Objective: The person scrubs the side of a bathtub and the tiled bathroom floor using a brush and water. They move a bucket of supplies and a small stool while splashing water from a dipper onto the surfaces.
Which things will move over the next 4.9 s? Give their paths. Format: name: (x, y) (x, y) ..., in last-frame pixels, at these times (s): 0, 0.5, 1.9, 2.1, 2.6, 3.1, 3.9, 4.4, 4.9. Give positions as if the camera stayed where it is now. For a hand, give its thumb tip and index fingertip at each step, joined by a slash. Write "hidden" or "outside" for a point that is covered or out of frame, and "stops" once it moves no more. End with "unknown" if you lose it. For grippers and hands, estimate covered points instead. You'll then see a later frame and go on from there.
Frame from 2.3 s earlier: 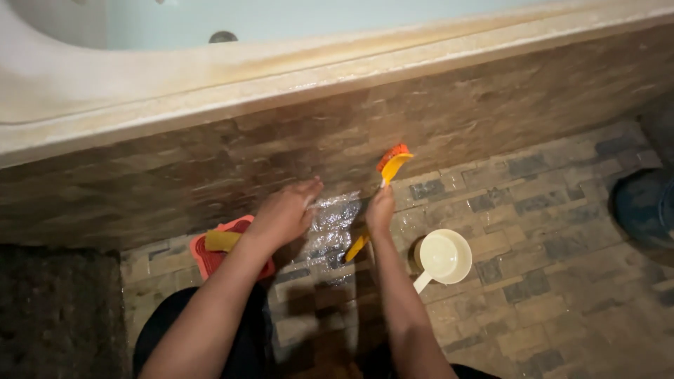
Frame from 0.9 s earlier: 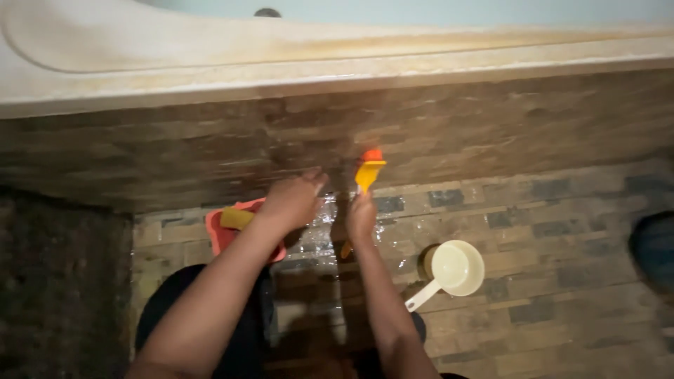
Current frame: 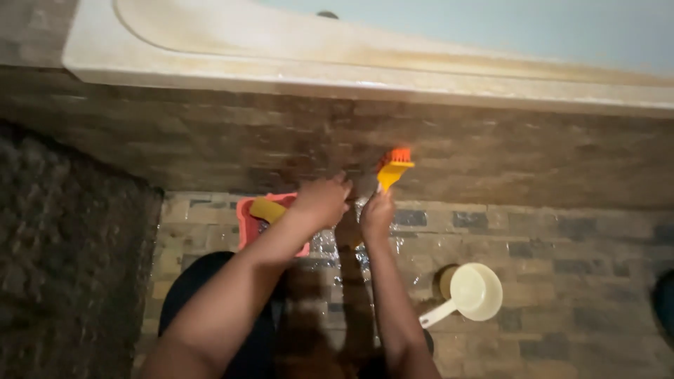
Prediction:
yellow long-handled scrub brush with orange bristles: (383, 188) (385, 187) (426, 178) (365, 194) (360, 191) (377, 189) (395, 206) (437, 209) (428, 210)
left hand: (345, 208)/(347, 183) (344, 210)/(343, 189) (331, 206)/(333, 199) (337, 203)/(345, 188) (342, 204)/(345, 190) (337, 203)/(341, 196) (351, 171)/(355, 172) (340, 170)/(341, 172) (340, 172)/(342, 173)
right hand: (379, 187)/(375, 186) (381, 188)/(380, 187) (414, 179)/(406, 179) (369, 191)/(362, 189) (358, 190)/(352, 188) (378, 187)/(376, 184) (412, 194)/(405, 191) (446, 194)/(436, 191) (448, 195)/(435, 196)

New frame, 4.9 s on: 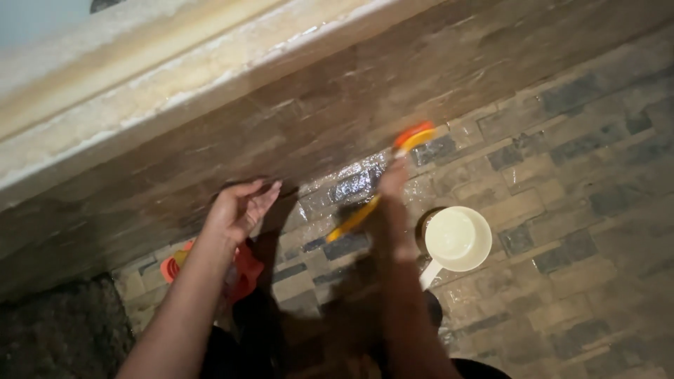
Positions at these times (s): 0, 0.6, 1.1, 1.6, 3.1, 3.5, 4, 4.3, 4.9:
yellow long-handled scrub brush with orange bristles: (388, 179) (377, 180) (326, 202) (341, 192) (372, 183) (335, 200) (337, 211) (367, 194) (346, 244)
left hand: (258, 181)/(264, 179) (255, 183)/(265, 181) (261, 183)/(267, 180) (264, 175)/(266, 165) (258, 190)/(263, 191) (260, 187)/(263, 190) (265, 186)/(270, 190) (290, 215)/(287, 223) (339, 283)/(334, 271)
right hand: (402, 156)/(390, 161) (392, 157)/(382, 163) (342, 177)/(334, 183) (355, 173)/(348, 179) (394, 158)/(387, 163) (373, 167)/(368, 172) (348, 181)/(344, 187) (374, 172)/(369, 176) (337, 243)/(335, 244)

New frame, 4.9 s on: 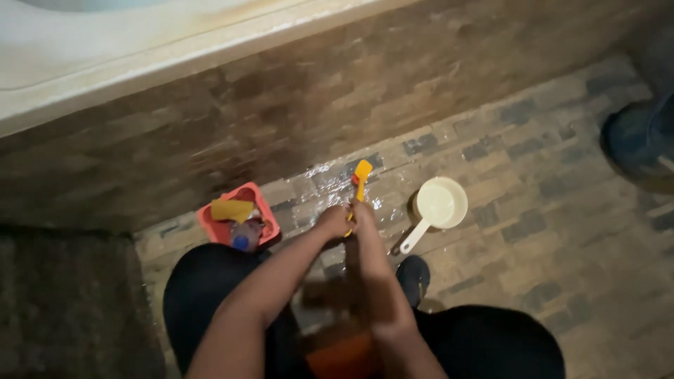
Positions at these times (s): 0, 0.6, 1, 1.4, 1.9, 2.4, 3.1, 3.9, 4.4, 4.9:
yellow long-handled scrub brush with orange bristles: (359, 196) (393, 186) (389, 172) (325, 190) (328, 183) (334, 182) (323, 192) (347, 196) (357, 193) (346, 200)
left hand: (354, 225)/(349, 217) (307, 134)/(320, 112) (259, 95)/(228, 36) (256, 85)/(222, 29) (246, 91)/(214, 34) (240, 96)/(205, 39) (229, 99)/(179, 57) (242, 185)/(235, 167) (246, 189)/(249, 167) (239, 191)/(256, 176)
right hand: (351, 196)/(349, 198) (393, 185)/(386, 191) (381, 183)/(373, 184) (322, 196)/(319, 203) (319, 189)/(322, 187) (329, 187)/(322, 189) (327, 188)/(323, 191) (346, 179)/(342, 183) (359, 176)/(357, 181) (340, 185)/(342, 191)

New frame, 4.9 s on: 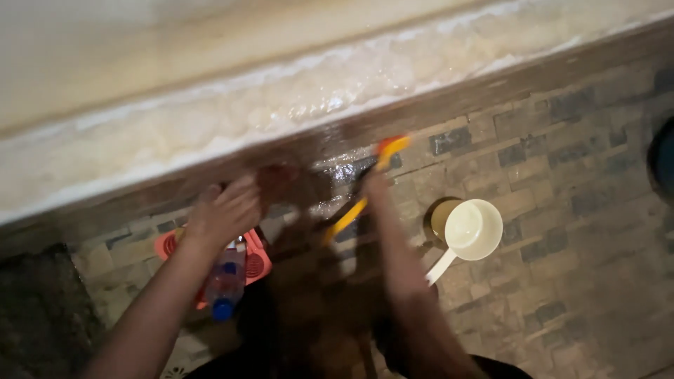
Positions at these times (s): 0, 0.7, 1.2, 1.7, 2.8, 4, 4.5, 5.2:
yellow long-handled scrub brush with orange bristles: (370, 187) (420, 188) (361, 190) (378, 192) (401, 188) (347, 335) stops
cream plastic water dipper: (472, 231) (472, 231) (472, 231) (472, 231) (472, 231) (456, 222) (563, 112) (513, 234)
left hand: (256, 193)/(281, 172) (267, 219)/(288, 201) (262, 227)/(282, 207) (272, 215)/(292, 197) (266, 200)/(281, 179) (361, 181)/(368, 164) (328, 124)/(327, 119) (247, 116)/(268, 118)
right hand: (357, 168)/(358, 174) (415, 172)/(419, 171) (348, 187)/(356, 175) (361, 180)/(375, 180) (367, 188)/(375, 182) (438, 231)/(438, 233) (519, 168)/(521, 176) (491, 238)/(503, 247)

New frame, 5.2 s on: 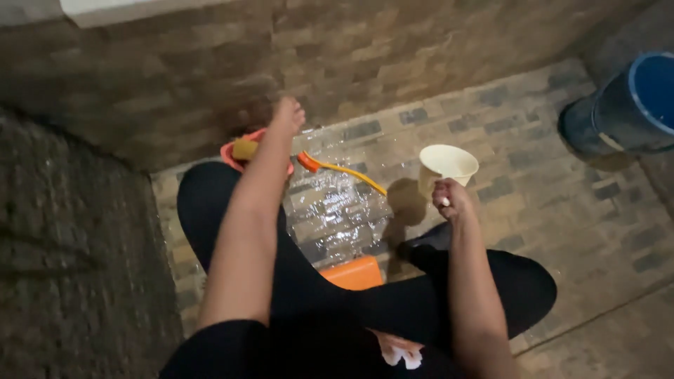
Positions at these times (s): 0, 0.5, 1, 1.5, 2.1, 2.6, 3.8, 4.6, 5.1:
cream plastic water dipper: (448, 169) (408, 44) (413, 146) (360, 68) (401, 101) (484, 33) (492, 116) outside outside
left hand: (282, 90)/(293, 96) (302, 68)/(319, 69) (264, 86)/(279, 76) (282, 117)/(295, 101) (336, 81)/(357, 66) (345, 47)/(362, 39) (381, 40)/(390, 30) (266, 47)/outside (260, 92)/(278, 55)
right hand: (436, 176)/(443, 181) (398, 100)/(402, 100) (415, 186)/(418, 192) (371, 150)/(369, 148) (402, 168)/(403, 165) (462, 114)/(460, 111) (462, 165)/(466, 155) (386, 21)/(383, 22) (320, 27)/(329, 31)

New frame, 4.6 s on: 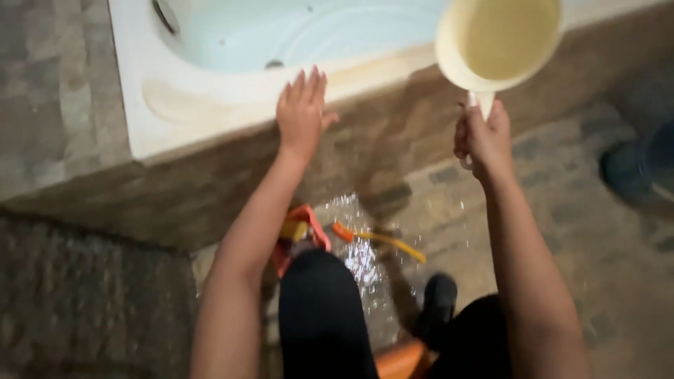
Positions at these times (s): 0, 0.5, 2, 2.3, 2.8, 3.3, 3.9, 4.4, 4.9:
cream plastic water dipper: (499, 40) (372, 47) (423, 116) (452, 175) (504, 187) (484, 187) (477, 184) (473, 171) (464, 178)
left hand: (336, 121)/(323, 75) (335, 169)/(354, 134) (312, 181)/(337, 149) (291, 187)/(300, 147) (322, 171)/(306, 125) (395, 187)/(389, 157) (429, 188)/(421, 178) (416, 197)/(412, 188) (383, 243)/(375, 238)
right hand: (471, 103)/(465, 103) (380, 89)/(387, 91) (425, 171)/(429, 184) (452, 229)/(456, 240) (486, 234)/(492, 248) (474, 229)/(477, 236) (480, 213)/(483, 215) (474, 200)/(479, 205) (468, 200)/(465, 201)

